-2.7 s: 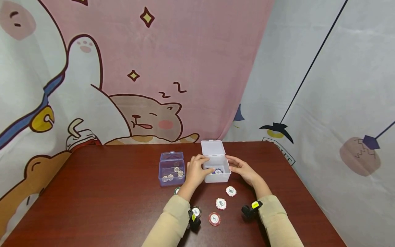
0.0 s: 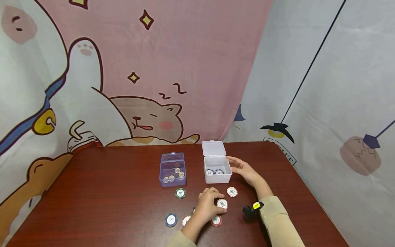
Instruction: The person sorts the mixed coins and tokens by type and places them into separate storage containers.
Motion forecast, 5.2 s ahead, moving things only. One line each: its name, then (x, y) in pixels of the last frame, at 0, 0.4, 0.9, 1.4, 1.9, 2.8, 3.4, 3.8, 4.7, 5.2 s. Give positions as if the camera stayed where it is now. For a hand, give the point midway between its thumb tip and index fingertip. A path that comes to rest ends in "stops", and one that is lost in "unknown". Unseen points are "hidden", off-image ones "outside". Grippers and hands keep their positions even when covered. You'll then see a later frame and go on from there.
white poker chip: (222, 204) (223, 205) (224, 203) (222, 195) (219, 182) (215, 168) hidden hidden (211, 173) (211, 173)
left hand: (230, 205) (230, 205) (231, 204) (229, 196) (226, 182) (221, 168) (221, 167) (221, 166) (232, 185) (236, 192)

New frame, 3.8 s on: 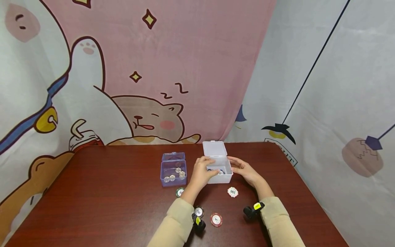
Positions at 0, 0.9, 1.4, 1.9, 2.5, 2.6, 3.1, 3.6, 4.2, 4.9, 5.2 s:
white poker chip: (233, 192) (233, 192) (233, 192) (233, 192) (233, 193) (233, 193) (231, 194) (230, 192) (222, 184) (217, 172) (216, 168)
left hand: (222, 166) (233, 185) (237, 192) (239, 192) (240, 194) (240, 194) (240, 195) (238, 193) (230, 186) (225, 173) (224, 168)

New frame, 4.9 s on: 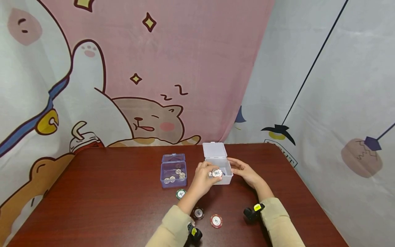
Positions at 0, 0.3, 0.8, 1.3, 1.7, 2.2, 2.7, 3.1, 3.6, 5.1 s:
white poker chip: (217, 173) (216, 169) (213, 166) (212, 165) (211, 167) (211, 170) stops
left hand: (225, 174) (224, 169) (221, 166) (220, 165) (219, 164) (217, 166) (208, 173) (200, 180) (193, 189) (186, 195)

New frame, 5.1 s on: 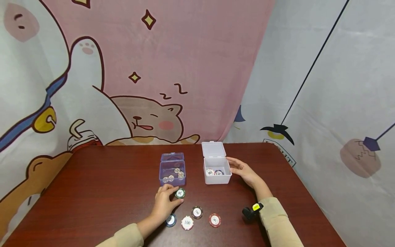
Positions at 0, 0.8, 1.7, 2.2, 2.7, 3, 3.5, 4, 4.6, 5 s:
green poker chip: (180, 193) (181, 197) (192, 195) (198, 189) (206, 180) (208, 176) (211, 168) (211, 165) (215, 165) (213, 170)
left hand: (185, 195) (187, 199) (197, 197) (203, 191) (211, 182) (214, 178) (217, 169) (217, 165) stops

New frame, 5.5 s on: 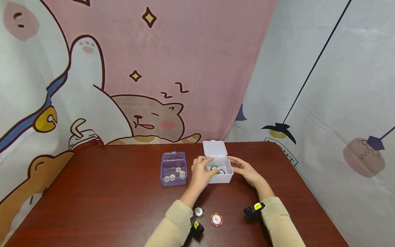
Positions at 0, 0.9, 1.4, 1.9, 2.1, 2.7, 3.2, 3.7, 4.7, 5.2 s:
red poker chip: (217, 220) (217, 220) (217, 220) (217, 220) (217, 220) (217, 220) (215, 220) (216, 214) (215, 192) (215, 176)
left hand: (221, 164) (223, 191) (224, 210) (224, 221) (224, 221) (224, 224) (223, 224) (223, 216) (223, 193) (223, 177)

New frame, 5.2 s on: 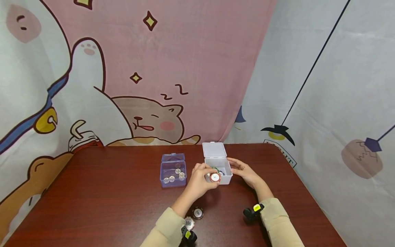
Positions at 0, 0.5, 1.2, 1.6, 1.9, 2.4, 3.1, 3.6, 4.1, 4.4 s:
red poker chip: (215, 177) (214, 168) (213, 166) (213, 166) (213, 168) stops
left hand: (223, 178) (221, 169) (221, 167) (221, 166) (220, 164) (218, 166) (213, 180) (210, 190) (207, 202) (206, 207)

